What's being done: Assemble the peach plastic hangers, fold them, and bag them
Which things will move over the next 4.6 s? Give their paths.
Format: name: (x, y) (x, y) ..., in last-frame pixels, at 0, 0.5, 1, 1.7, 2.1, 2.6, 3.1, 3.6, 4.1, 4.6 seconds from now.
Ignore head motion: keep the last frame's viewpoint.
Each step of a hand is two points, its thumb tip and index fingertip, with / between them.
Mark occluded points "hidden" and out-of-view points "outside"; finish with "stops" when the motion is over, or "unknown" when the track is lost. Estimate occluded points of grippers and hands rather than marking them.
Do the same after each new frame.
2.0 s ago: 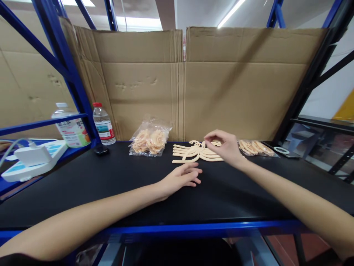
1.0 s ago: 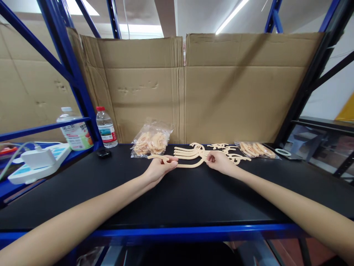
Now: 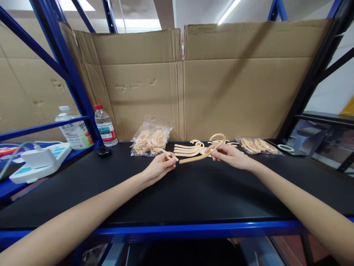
peach plastic hanger body: (213, 150) (213, 152) (212, 154) (208, 156) (212, 150) (209, 158) (206, 165) (204, 163) stops
peach hanger end piece: (167, 155) (169, 156) (168, 156) (164, 156) (163, 156) (162, 172) stops
left hand: (179, 160)/(175, 160) (181, 163)/(176, 163) (179, 165)/(172, 163) (178, 164)/(169, 161) (178, 159)/(172, 159) (192, 190)/(198, 187) (191, 189)/(193, 180) (190, 189)/(191, 179) (189, 185)/(191, 176) (189, 187)/(198, 184)
right hand: (212, 153)/(206, 155) (211, 154)/(207, 159) (211, 156)/(203, 156) (206, 158)/(201, 161) (209, 150)/(210, 149) (206, 159)/(205, 149) (206, 166)/(203, 151) (237, 176)/(233, 171) (234, 167)/(234, 166) (231, 159)/(232, 159)

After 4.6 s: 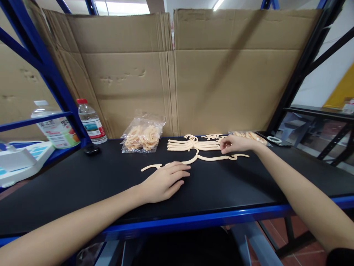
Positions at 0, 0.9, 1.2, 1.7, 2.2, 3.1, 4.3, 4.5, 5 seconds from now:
peach plastic hanger body: (194, 146) (194, 146) (194, 146) (194, 146) (194, 146) (194, 146) (202, 138) (206, 138) (203, 142)
peach hanger end piece: hidden hidden (225, 137) (225, 137) (225, 137) (179, 167) (151, 145) (153, 146) (155, 147)
left hand: (182, 182)/(191, 178) (182, 183)/(190, 179) (182, 183)/(190, 180) (182, 183)/(190, 180) (182, 184)/(189, 180) (182, 167)/(179, 169) (165, 150)/(162, 150) (165, 151)/(160, 153) (168, 155)/(162, 155)
right hand: (223, 153)/(224, 152) (227, 136)/(224, 136) (228, 135)/(224, 136) (227, 139)/(225, 139) (225, 140)/(224, 139) (184, 155)/(184, 157) (210, 144)/(207, 144) (210, 145)/(209, 145) (209, 148)/(206, 148)

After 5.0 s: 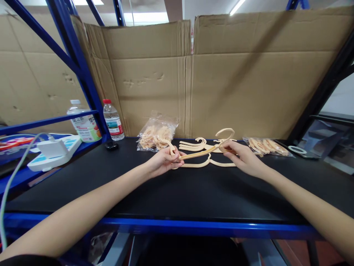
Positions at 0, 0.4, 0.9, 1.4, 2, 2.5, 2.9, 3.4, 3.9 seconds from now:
peach plastic hanger body: (218, 146) (217, 149) (214, 147) (217, 138) (211, 160) stops
peach hanger end piece: (170, 147) (171, 149) (168, 149) (169, 149) (166, 172) (165, 166) (167, 163) stops
left hand: (183, 156)/(176, 155) (184, 159)/(177, 158) (182, 160)/(173, 156) (196, 181)/(190, 179) (200, 194)/(207, 181) (199, 190)/(198, 167) unknown
right hand: (224, 153)/(221, 152) (224, 154)/(219, 153) (223, 155)/(218, 153) (226, 149)/(222, 148) (223, 168)/(225, 172) (224, 167)/(220, 164) (224, 162)/(221, 164) (225, 163)/(221, 163) (236, 142)/(239, 144)

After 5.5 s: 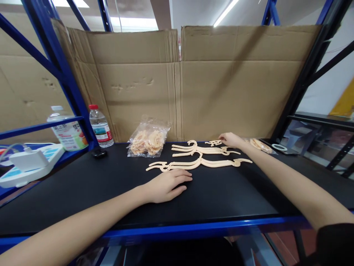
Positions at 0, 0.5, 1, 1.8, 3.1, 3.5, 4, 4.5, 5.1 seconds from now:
peach plastic hanger body: (196, 150) (196, 150) (196, 150) (196, 150) (210, 146) (211, 148) (210, 151) (209, 151) (206, 148)
peach hanger end piece: (217, 142) (214, 140) (214, 132) (171, 163) (159, 151) (163, 152) (164, 154) (165, 157) (159, 158)
left hand: (185, 188)/(195, 182) (185, 188)/(195, 182) (187, 188)/(197, 172) (186, 165)/(182, 169) (170, 156)/(166, 156) (173, 161)/(169, 161) (176, 164)/(169, 162) (176, 172)/(168, 165) (174, 161)/(167, 161)
right hand: (222, 140)/(219, 141) (213, 141)/(212, 143) (213, 133)/(210, 132) (212, 146)/(210, 152) (216, 154)/(211, 154) (217, 154)/(211, 153) (216, 156)/(211, 155) (216, 158)/(210, 157) (215, 157)/(210, 154)

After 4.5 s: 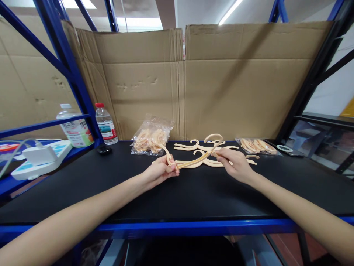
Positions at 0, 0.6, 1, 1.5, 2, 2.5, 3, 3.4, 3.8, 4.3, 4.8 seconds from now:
peach plastic hanger body: (212, 150) (208, 147) (212, 140) (204, 159) stops
peach hanger end piece: (168, 154) (162, 155) (166, 151) (159, 174) (161, 167) (159, 164) (160, 163) (165, 164) stops
left hand: (178, 170)/(171, 163) (177, 160)/(170, 159) (193, 190)/(189, 186) (194, 204)/(203, 198) (191, 193)/(197, 184) (186, 178)/(185, 162) (186, 176)/(185, 160) (186, 176)/(183, 160) (189, 189)/(199, 179) (189, 192)/(201, 184) (189, 191)/(201, 184)
right hand: (219, 157)/(212, 157) (217, 156)/(212, 153) (219, 150)/(215, 150) (211, 166)/(210, 169) (215, 167)/(212, 163) (210, 166)/(211, 157) (210, 164)/(210, 155) (211, 164)/(212, 155) (227, 150)/(220, 146) (241, 148)/(240, 149) (241, 148)/(242, 151)

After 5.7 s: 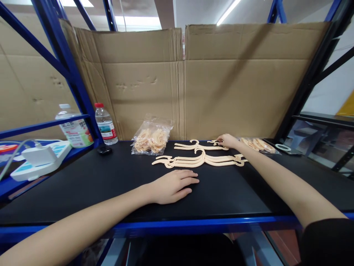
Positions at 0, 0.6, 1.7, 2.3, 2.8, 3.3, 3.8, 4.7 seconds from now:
peach plastic hanger body: (197, 146) (197, 146) (197, 146) (197, 143) (210, 134) (218, 147) (220, 149) (216, 155)
peach hanger end piece: (218, 141) (218, 141) (179, 156) (162, 152) (164, 140) (168, 150) (170, 152) (170, 153)
left hand: (191, 191)/(202, 183) (191, 191)/(202, 184) (188, 166)/(185, 163) (182, 160)/(174, 158) (171, 148)/(165, 146) (179, 158)/(176, 154) (181, 159)/(176, 160) (180, 165)/(173, 161)
right hand: (219, 144)/(216, 142) (221, 142)/(219, 144) (204, 138)/(197, 134) (206, 146)/(207, 147) (215, 144)/(211, 139) (217, 152)/(221, 161) (218, 154)/(223, 163) (215, 160)/(220, 169)

